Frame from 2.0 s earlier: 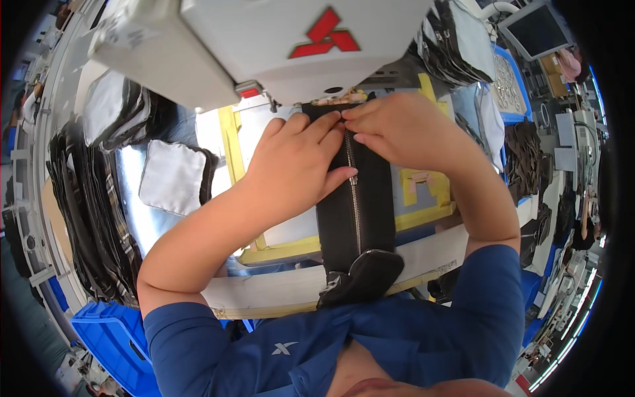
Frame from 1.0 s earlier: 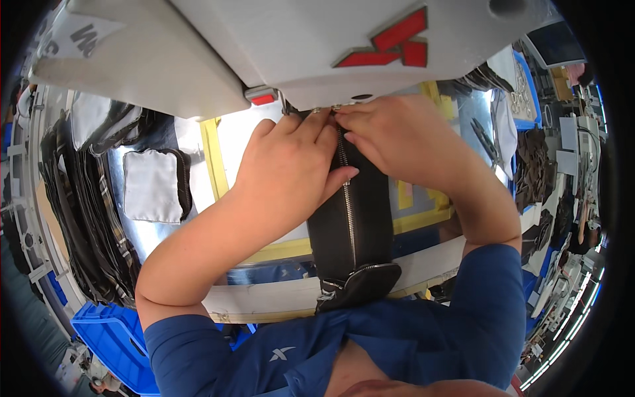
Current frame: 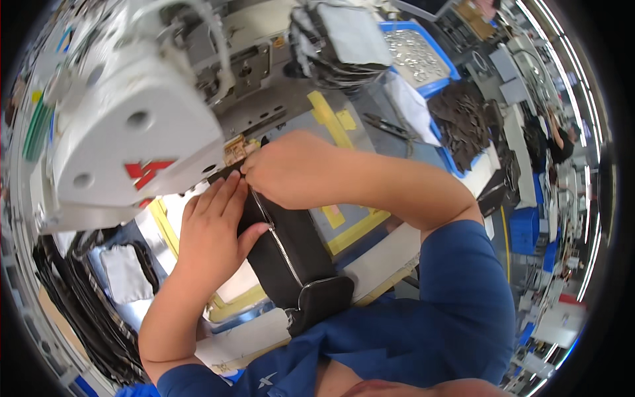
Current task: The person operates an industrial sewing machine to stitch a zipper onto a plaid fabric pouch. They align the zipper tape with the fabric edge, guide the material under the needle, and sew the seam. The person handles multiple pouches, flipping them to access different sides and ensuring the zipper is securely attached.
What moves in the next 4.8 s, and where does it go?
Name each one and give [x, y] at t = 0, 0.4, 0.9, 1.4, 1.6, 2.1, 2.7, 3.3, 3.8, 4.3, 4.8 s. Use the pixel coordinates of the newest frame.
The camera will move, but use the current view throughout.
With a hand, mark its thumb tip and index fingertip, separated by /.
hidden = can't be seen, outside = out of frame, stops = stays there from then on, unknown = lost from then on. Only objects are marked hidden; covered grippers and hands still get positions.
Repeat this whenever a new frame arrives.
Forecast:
dark fabric strip with zipper: [279, 238] [281, 236] [285, 237] [286, 238] [286, 237] [289, 237] [288, 234] [287, 234] [288, 235] [268, 244] [268, 245]
left hand: [260, 229]/[239, 182] [272, 230]/[245, 180] [276, 234]/[263, 198] [281, 236]/[262, 190] [281, 236]/[256, 182] [282, 238]/[256, 181] [281, 235]/[254, 179] [273, 230]/[253, 181] [272, 223]/[250, 178] [254, 219]/[228, 182] [251, 219]/[225, 183]
right hand: [271, 187]/[265, 179] [400, 51]/[402, 50] [430, 46]/[430, 44] [269, 169]/[257, 169] [266, 168]/[257, 166] [261, 165]/[264, 160] [270, 171]/[259, 160] [277, 172]/[260, 160] [272, 169]/[259, 160] [249, 175]/[241, 167] [250, 179]/[239, 170]

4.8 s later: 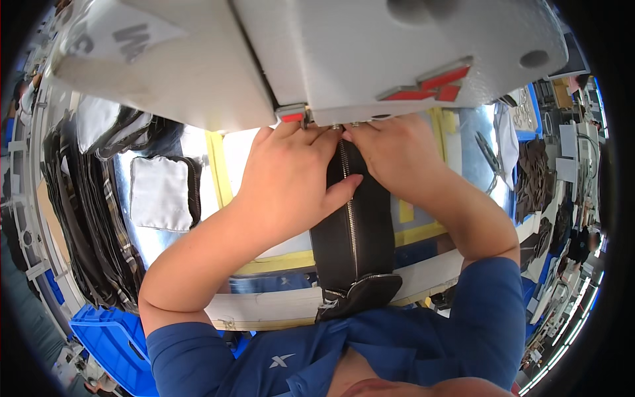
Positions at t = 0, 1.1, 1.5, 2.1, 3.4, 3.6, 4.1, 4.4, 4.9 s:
dark fabric strip with zipper: [352, 216] [352, 216] [352, 228] [353, 225] [334, 213] [340, 211] [347, 205] [355, 272] [355, 272]
square zip pocket with white lining: [511, 78] [511, 78] [511, 78] [511, 78] hidden hidden [498, 52] [504, 106] [359, 237]
left hand: [346, 182]/[332, 133] [357, 225]/[331, 130] [357, 219]/[332, 123] [355, 219]/[332, 122] [337, 214]/[330, 116] [342, 215]/[330, 119] [346, 220]/[339, 137] [358, 238]/[347, 158] [333, 210]/[335, 178]
right hand: [361, 140]/[351, 125] [343, 204]/[357, 125] [344, 199]/[358, 120] [344, 198]/[356, 122] [368, 371]/[360, 359] [390, 326]/[390, 330] [497, 89]/[497, 69] [524, 115]/[520, 97] [380, 206]/[390, 197]

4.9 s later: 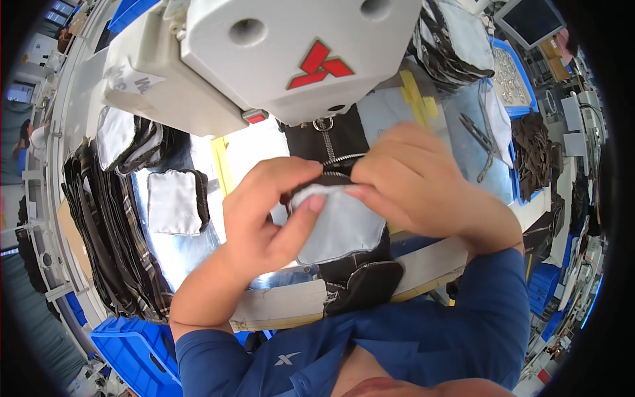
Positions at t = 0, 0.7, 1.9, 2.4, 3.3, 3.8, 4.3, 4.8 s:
square zip pocket with white lining: [337, 218] [332, 211] [335, 216] [335, 217] [332, 202] [330, 169] [322, 166] [321, 161]
left hand: [317, 200]/[310, 169] [315, 190]/[315, 171] [317, 187]/[318, 179] [318, 186]/[316, 178] [304, 157]/[297, 157] [286, 131]/[280, 113] [283, 124]/[280, 110] [289, 121]/[284, 101]
right hand: [357, 190]/[361, 179] [348, 182]/[346, 176] [341, 182]/[337, 173] [339, 181]/[339, 174] [334, 153]/[339, 148] [328, 113]/[342, 112] [327, 112]/[333, 109] [327, 110]/[330, 106]

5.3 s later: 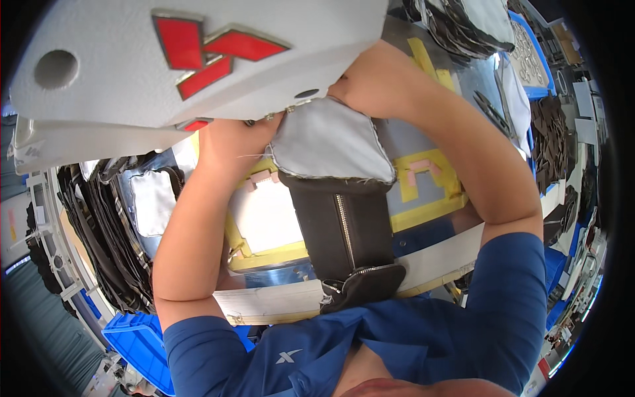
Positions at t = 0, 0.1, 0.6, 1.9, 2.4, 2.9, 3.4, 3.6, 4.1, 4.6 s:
square zip pocket with white lining: [330, 144] [334, 144] [338, 144] [336, 146] [335, 151] [319, 150] [318, 149] [317, 150] [316, 150] [332, 142]
left hand: [283, 105]/[271, 84] [284, 105]/[272, 85] [279, 113]/[272, 95] [291, 195]/[266, 166] [341, 202]/[337, 148] [323, 205]/[314, 164] [321, 207]/[314, 164] [320, 208]/[314, 163] [321, 212]/[316, 164] [336, 217]/[341, 166]
right hand: [323, 83]/[338, 77] [326, 82]/[342, 77] [329, 82]/[344, 80] [339, 80]/[351, 81] [337, 79]/[347, 76] [327, 86]/[316, 75] [328, 89]/[311, 72] [326, 87]/[310, 72] [330, 86]/[321, 75] [341, 76]/[352, 71]

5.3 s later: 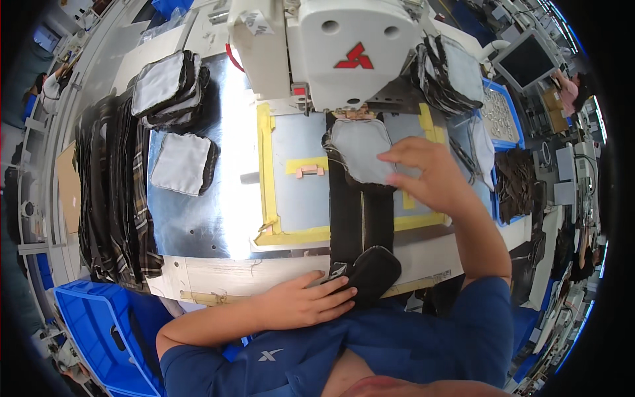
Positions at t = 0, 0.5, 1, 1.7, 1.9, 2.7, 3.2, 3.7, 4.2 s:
dark fabric strip with zipper: [362, 206] [423, 209] [485, 280] hidden hidden hidden hidden hidden hidden
metal D-ring: hidden [461, 177] [528, 272] hidden hidden hidden hidden hidden hidden
square zip pocket with white lining: [360, 151] [488, 150] [535, 248] hidden hidden hidden hidden hidden hidden
plaid fabric strip with zipper: [124, 189] [124, 189] [124, 189] [124, 189] [124, 189] [118, 185] [92, 184] [200, 211] [344, 184]
left hand: [326, 308]/[353, 299] [308, 299]/[321, 291] [389, 312]/[394, 314] outside outside [146, 153]/[132, 152] [73, 165]/[75, 165] [159, 175]/[148, 119] [281, 182]/[270, 135]
right hand: [392, 178]/[388, 160] [511, 165]/[514, 162] [555, 251]/[555, 251] [525, 187]/[523, 185] [483, 171]/[484, 166] [419, 190]/[420, 188] [415, 191]/[419, 189] [353, 227]/[358, 203] [358, 235]/[344, 194]

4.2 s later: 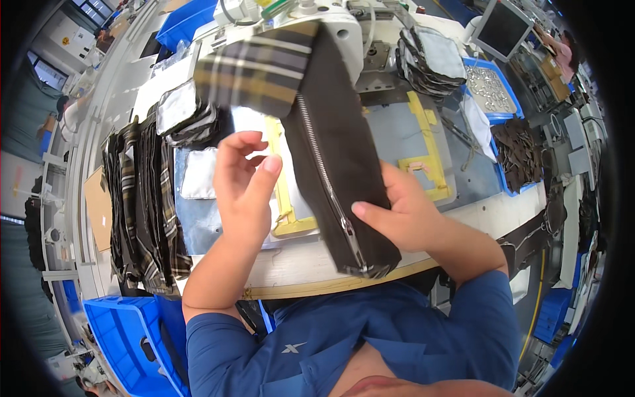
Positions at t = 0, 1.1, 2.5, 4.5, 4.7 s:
plaid fabric strip with zipper: [327, 159] [356, 162] [347, 164] [346, 179] [344, 182]
left hand: [281, 168]/[269, 135] [355, 193]/[358, 163] [332, 217]/[350, 205] [342, 221]/[348, 228] [334, 216]/[344, 216]
right hand: [355, 208]/[337, 174] [372, 125]/[353, 106] [354, 193]/[343, 149] [370, 200]/[365, 191] [368, 205]/[363, 195]

